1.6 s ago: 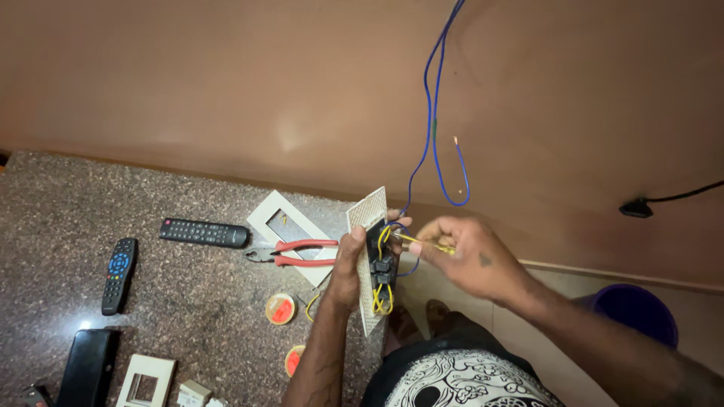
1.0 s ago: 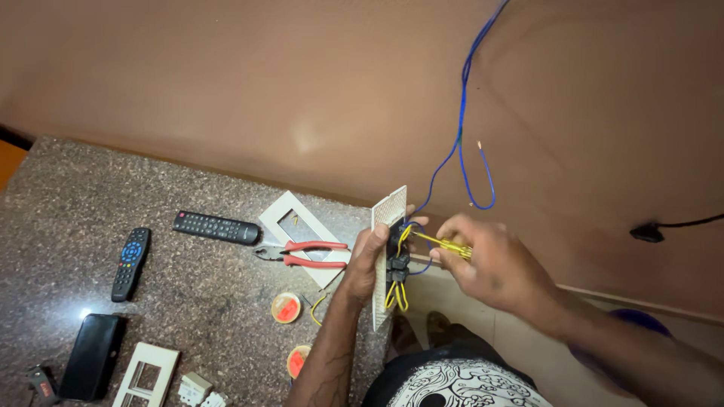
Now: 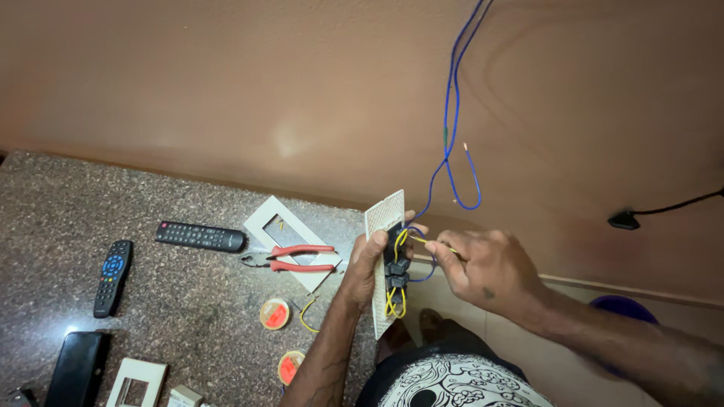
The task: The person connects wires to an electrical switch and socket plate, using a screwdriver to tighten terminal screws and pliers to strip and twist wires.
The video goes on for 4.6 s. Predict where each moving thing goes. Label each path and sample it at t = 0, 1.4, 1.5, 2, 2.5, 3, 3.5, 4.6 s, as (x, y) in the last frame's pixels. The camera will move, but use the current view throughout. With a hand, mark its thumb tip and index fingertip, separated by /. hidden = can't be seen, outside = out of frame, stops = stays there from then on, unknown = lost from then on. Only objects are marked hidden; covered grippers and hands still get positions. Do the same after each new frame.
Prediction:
white switch and socket plate with wiring: (388, 263) (396, 264) (398, 260) (389, 250) (383, 258) (387, 263) (375, 250) (372, 224)
yellow screwdriver: (434, 244) (405, 281) (408, 276) (502, 221) (466, 247) (421, 280) (403, 300) (361, 356)
long blue wire with green tape: (447, 136) (447, 136) (447, 136) (447, 136) (420, 137) (463, 142) (470, 148) (453, 166)
left hand: (379, 234)/(411, 216) (364, 256)/(371, 254) (364, 270)/(367, 273) (391, 273)/(394, 266) (384, 269)/(382, 263) (387, 267)/(385, 259) (385, 262)/(388, 253) (374, 221)/(382, 220)
right hand: (432, 247)/(444, 253) (397, 288)/(401, 276) (400, 281)/(404, 271) (483, 226)/(469, 235) (456, 223)/(459, 214) (417, 265)/(416, 250) (395, 288)/(396, 268) (385, 358)/(379, 352)

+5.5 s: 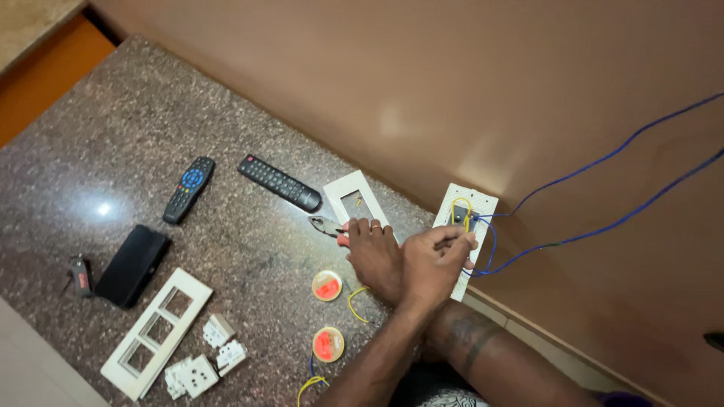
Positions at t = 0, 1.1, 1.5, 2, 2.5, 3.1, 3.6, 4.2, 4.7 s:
white switch and socket plate with wiring: (464, 226) (491, 261) (506, 274) (498, 292) (497, 297) (502, 301) (489, 289) (503, 295) (487, 285)
red-handled pliers: (338, 234) (584, 375) (610, 352) (625, 361) (612, 363) (612, 365) (607, 360) (605, 364) (601, 364)
long blue wire with green tape: (617, 223) (672, 151) (673, 169) (629, 185) (627, 194) (620, 200) stops
left hand: (470, 238)/(471, 239) (480, 267)/(481, 260) (499, 307)/(507, 292) (499, 335)/(519, 321) (488, 342)/(509, 328) (502, 344)/(512, 336) (512, 328)/(512, 323) (507, 329)/(515, 321) (506, 326)/(517, 319)
right hand: (350, 258)/(355, 223) outside (616, 404)/(607, 385) (655, 388)/(657, 318) (657, 390)/(648, 325) (665, 406)/(648, 335) (658, 404)/(648, 338) (637, 393)/(634, 368) (628, 387)/(630, 371)

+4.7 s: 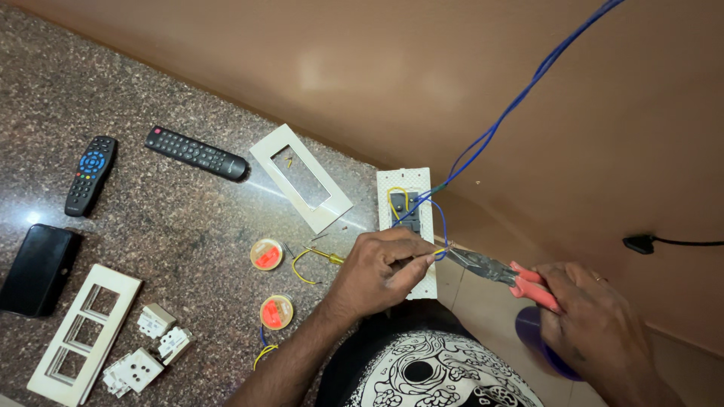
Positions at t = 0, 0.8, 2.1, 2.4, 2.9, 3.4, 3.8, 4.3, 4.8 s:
white switch and socket plate with wiring: (406, 224) (416, 225) (408, 226) (416, 227) (401, 231) (411, 239) (410, 229) stops
red-handled pliers: (514, 278) (514, 275) (513, 283) (510, 283) (531, 285) (509, 275) (503, 320) (510, 269) (506, 275)
long blue wire with green tape: (503, 115) (504, 114) (502, 121) (504, 117) (504, 123) (498, 120) (533, 125) (507, 117) (511, 117)
left hand: (427, 259)/(435, 251) (429, 259)/(433, 252) (425, 264)/(434, 254) (424, 263)/(431, 254) (418, 270)/(421, 263) (418, 281)/(419, 274) (421, 274)/(427, 263) (416, 266)/(423, 256) (417, 267)/(421, 260)
right hand: (538, 294)/(539, 279) (547, 298)/(540, 277) (543, 307)/(530, 281) (538, 310)/(532, 283) (558, 312)/(545, 263) (550, 283)/(533, 247) (525, 330)/(512, 326) (538, 296)/(532, 236) (542, 299)/(536, 243)

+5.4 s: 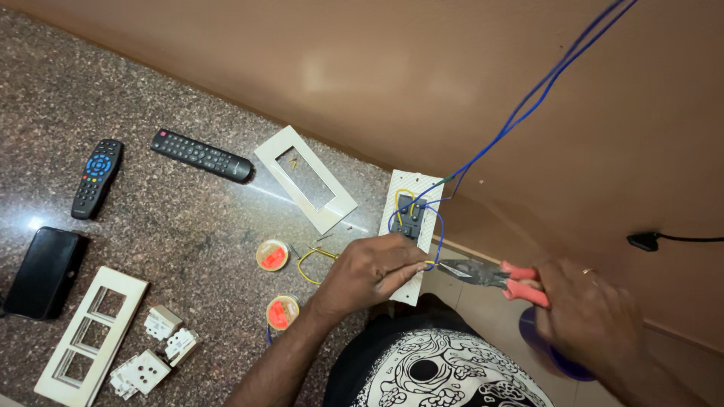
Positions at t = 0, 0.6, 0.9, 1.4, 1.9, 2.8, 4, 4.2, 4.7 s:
white switch and socket plate with wiring: (412, 230) (409, 234) (405, 233) (419, 229) (407, 229) (415, 228) (409, 234) (427, 233) (413, 228)
red-handled pliers: (507, 279) (517, 267) (504, 266) (506, 307) (505, 266) (519, 261) (498, 304) (519, 265) (521, 266)
long blue wire with green tape: (514, 116) (499, 114) (510, 116) (542, 120) (521, 119) (521, 118) (544, 123) (527, 124) (523, 123)
left hand: (419, 270)/(426, 257) (419, 269)/(419, 261) (421, 271)/(420, 262) (423, 264)/(432, 252) (422, 265)/(425, 260) (428, 263)/(431, 256) (422, 270)/(429, 261) (431, 268)/(437, 259) (440, 262)/(441, 257)
right hand: (548, 297)/(549, 277) (549, 299)/(547, 239) (540, 298)/(542, 229) (524, 323)/(524, 352) (545, 299)/(539, 231) (559, 294)/(557, 231) (520, 334)/(523, 355) (565, 302)/(540, 263) (560, 297)/(571, 235)

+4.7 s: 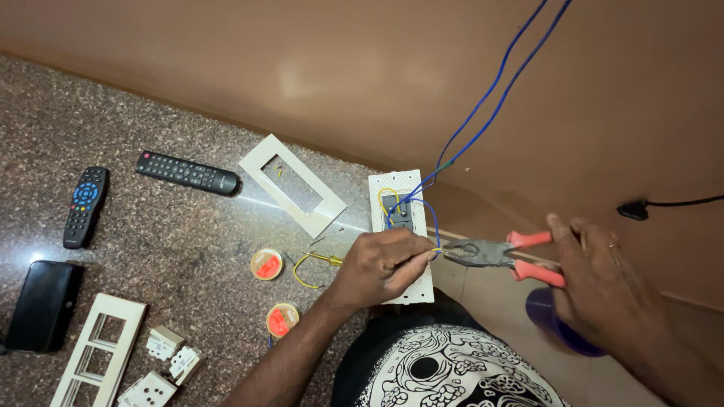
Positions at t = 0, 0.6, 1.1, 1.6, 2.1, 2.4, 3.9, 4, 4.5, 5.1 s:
white switch and socket plate with wiring: (399, 226) (410, 227) (409, 228) (403, 233) (411, 229) (406, 230) (418, 214) (420, 215) (414, 213) (421, 216)
red-handled pliers: (514, 254) (514, 252) (511, 260) (508, 307) (515, 259) (515, 261) (463, 263) stops
long blue wire with green tape: (496, 113) (481, 116) (486, 116) (527, 118) (495, 120) (496, 121) (458, 114) stops
left hand: (429, 257)/(429, 252) (424, 252)/(427, 251) (426, 257)/(426, 255) (427, 272)/(432, 262) (433, 259)/(435, 257) (434, 261)/(436, 257) (436, 232)/(436, 223) stops
right hand: (555, 282)/(559, 219) (566, 280)/(556, 220) (559, 272)/(557, 254) (529, 324)/(517, 330) (548, 277)/(558, 217) (563, 274)/(558, 228) (467, 282)/(461, 305) (466, 283)/(461, 306) (466, 281)/(460, 294) (464, 281)/(463, 299)

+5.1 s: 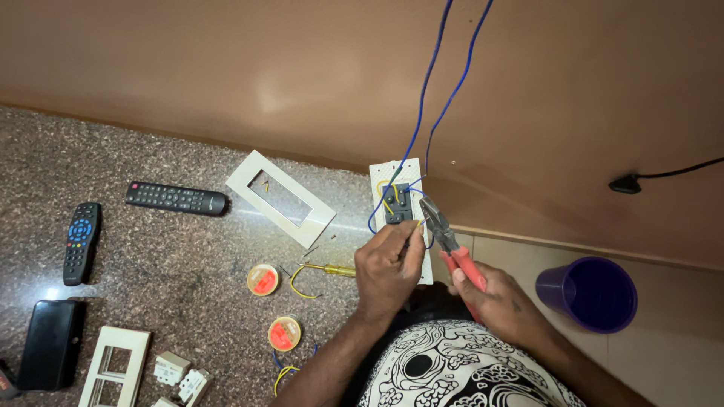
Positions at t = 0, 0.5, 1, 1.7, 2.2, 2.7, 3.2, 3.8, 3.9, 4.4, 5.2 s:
white switch and socket plate with wiring: (399, 215) (395, 214) (403, 214) (405, 214) (400, 221) (402, 216) (403, 216) (421, 214) (417, 213) (402, 208) (390, 193)
red-handled pliers: (455, 256) (455, 255) (453, 257) (453, 258) (489, 244) (501, 246) (498, 253) (513, 257) (513, 255) (508, 255) (424, 293)
long blue wire with green tape: (421, 107) (425, 102) (418, 105) (419, 105) (421, 106) (426, 109) (434, 113) (459, 107) (446, 108) (451, 108) (449, 119)
left hand: (418, 230)/(418, 222) (423, 234)/(422, 225) (421, 233)/(420, 227) (422, 235)/(421, 229) (421, 243)/(419, 239) (418, 242)/(421, 239) (420, 246)/(421, 242) (419, 244)/(427, 244) (421, 243)/(427, 242) (424, 237)/(428, 236) (426, 220)/(426, 215)
right hand: (456, 274)/(458, 291) (446, 271)/(454, 293) (454, 277)/(443, 285) (452, 274)/(447, 291) (483, 257)/(460, 265) (523, 264)/(517, 218) (524, 263)/(529, 243) (526, 286)/(514, 260) (550, 283)/(543, 232) (534, 269)/(545, 244) (426, 306)/(416, 302)

